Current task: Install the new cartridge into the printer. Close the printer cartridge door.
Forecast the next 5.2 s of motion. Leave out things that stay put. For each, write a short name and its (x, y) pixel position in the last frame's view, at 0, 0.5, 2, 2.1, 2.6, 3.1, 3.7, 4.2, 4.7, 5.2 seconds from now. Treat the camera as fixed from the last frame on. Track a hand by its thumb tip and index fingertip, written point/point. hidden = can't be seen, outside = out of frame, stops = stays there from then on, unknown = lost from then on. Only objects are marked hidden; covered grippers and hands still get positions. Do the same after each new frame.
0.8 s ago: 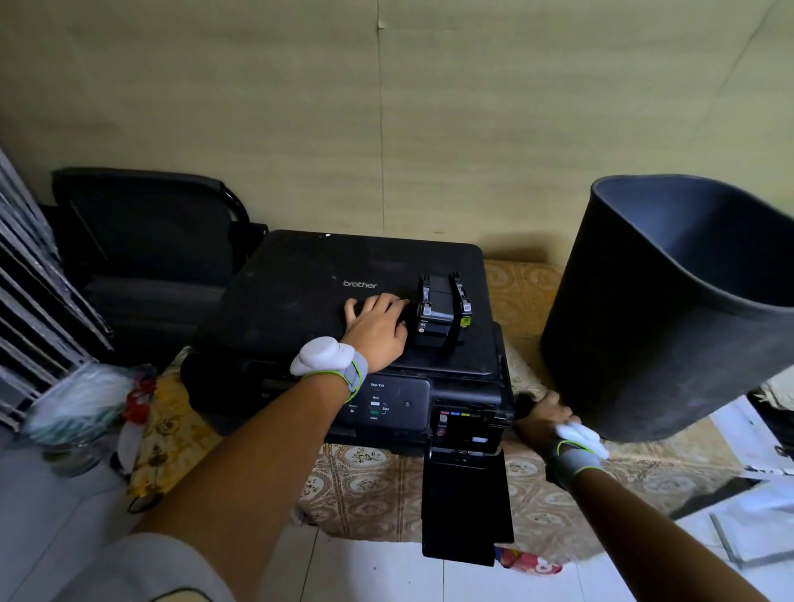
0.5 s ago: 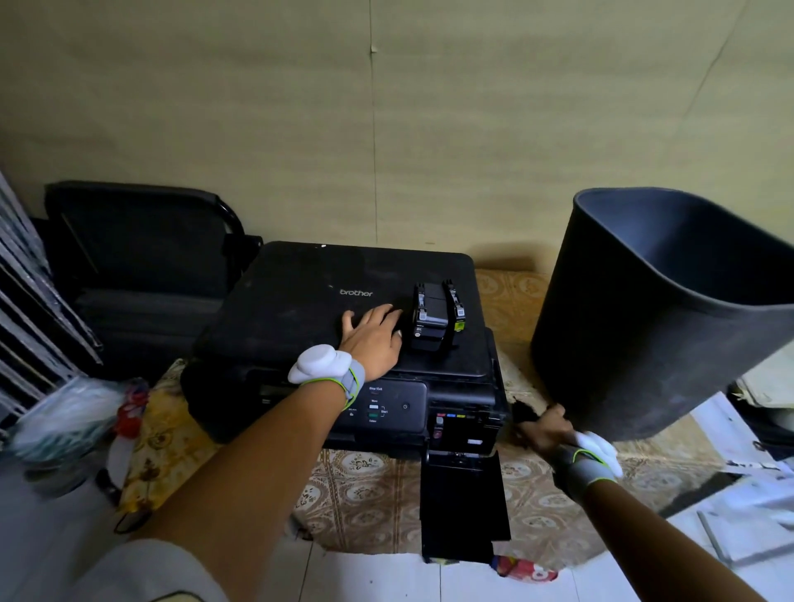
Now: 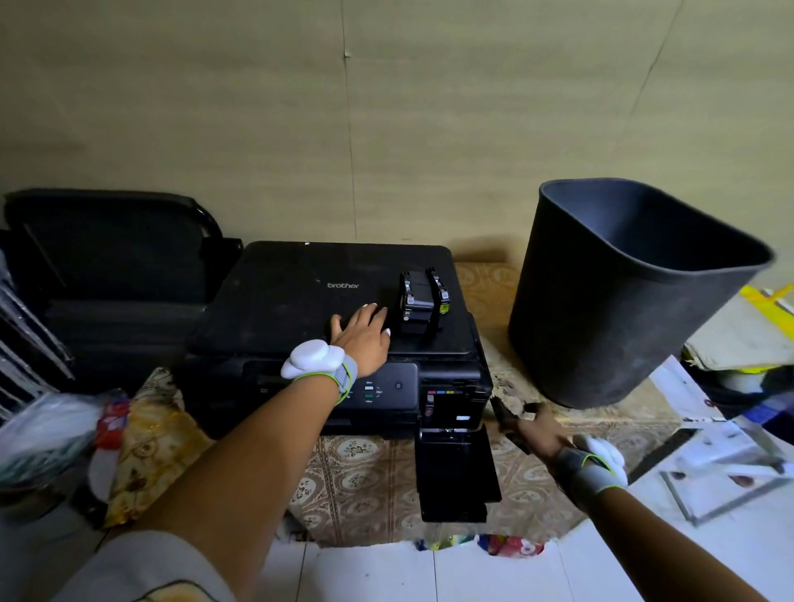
black ink cartridge: (507, 420) (503, 449) (447, 414) (448, 412) (453, 412) hidden hidden hidden hidden hidden
black printer cartridge door: (455, 475) (455, 475) (455, 475) (455, 475) (455, 475) (455, 475) (452, 477) (449, 467) (448, 395) (447, 395)
right hand: (498, 429)/(519, 415) (488, 446)/(492, 429) (438, 418)/(443, 410) (439, 416)/(443, 411) (441, 409)/(448, 417) (436, 416)/(448, 418) (430, 525)/(438, 450) (453, 501)/(430, 458) (458, 400)/(453, 367) (454, 392)/(454, 371)

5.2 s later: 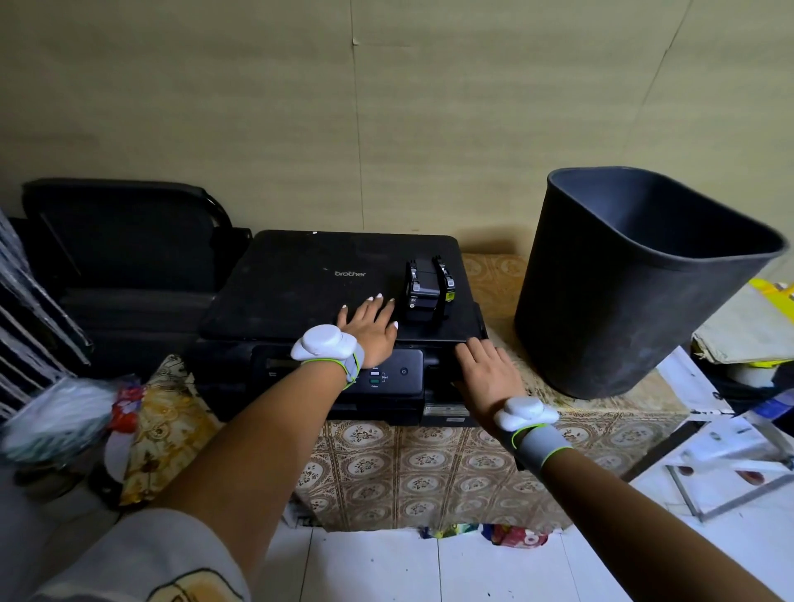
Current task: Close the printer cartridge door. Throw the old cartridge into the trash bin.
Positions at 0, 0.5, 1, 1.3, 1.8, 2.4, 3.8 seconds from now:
bunch of black ink cartridges: (422, 288) (422, 288) (422, 288) (422, 288) (422, 288) (424, 279) (654, 173)
black cartridge with yellow cap: (444, 284) (444, 284) (444, 284) (444, 284) (444, 284) (445, 279) (685, 202)
left hand: (391, 320)/(389, 297) (391, 321)/(389, 298) (390, 322)/(388, 298) (391, 321)/(389, 298) (402, 320)/(389, 267) (425, 316)/(418, 241) (652, 212)/(636, 136)
right hand: (459, 379)/(460, 359) (463, 387)/(462, 367) (465, 379)/(461, 363) (460, 371)/(458, 354) (460, 331)/(476, 319) (446, 285)/(461, 293) (691, 205)/(699, 215)

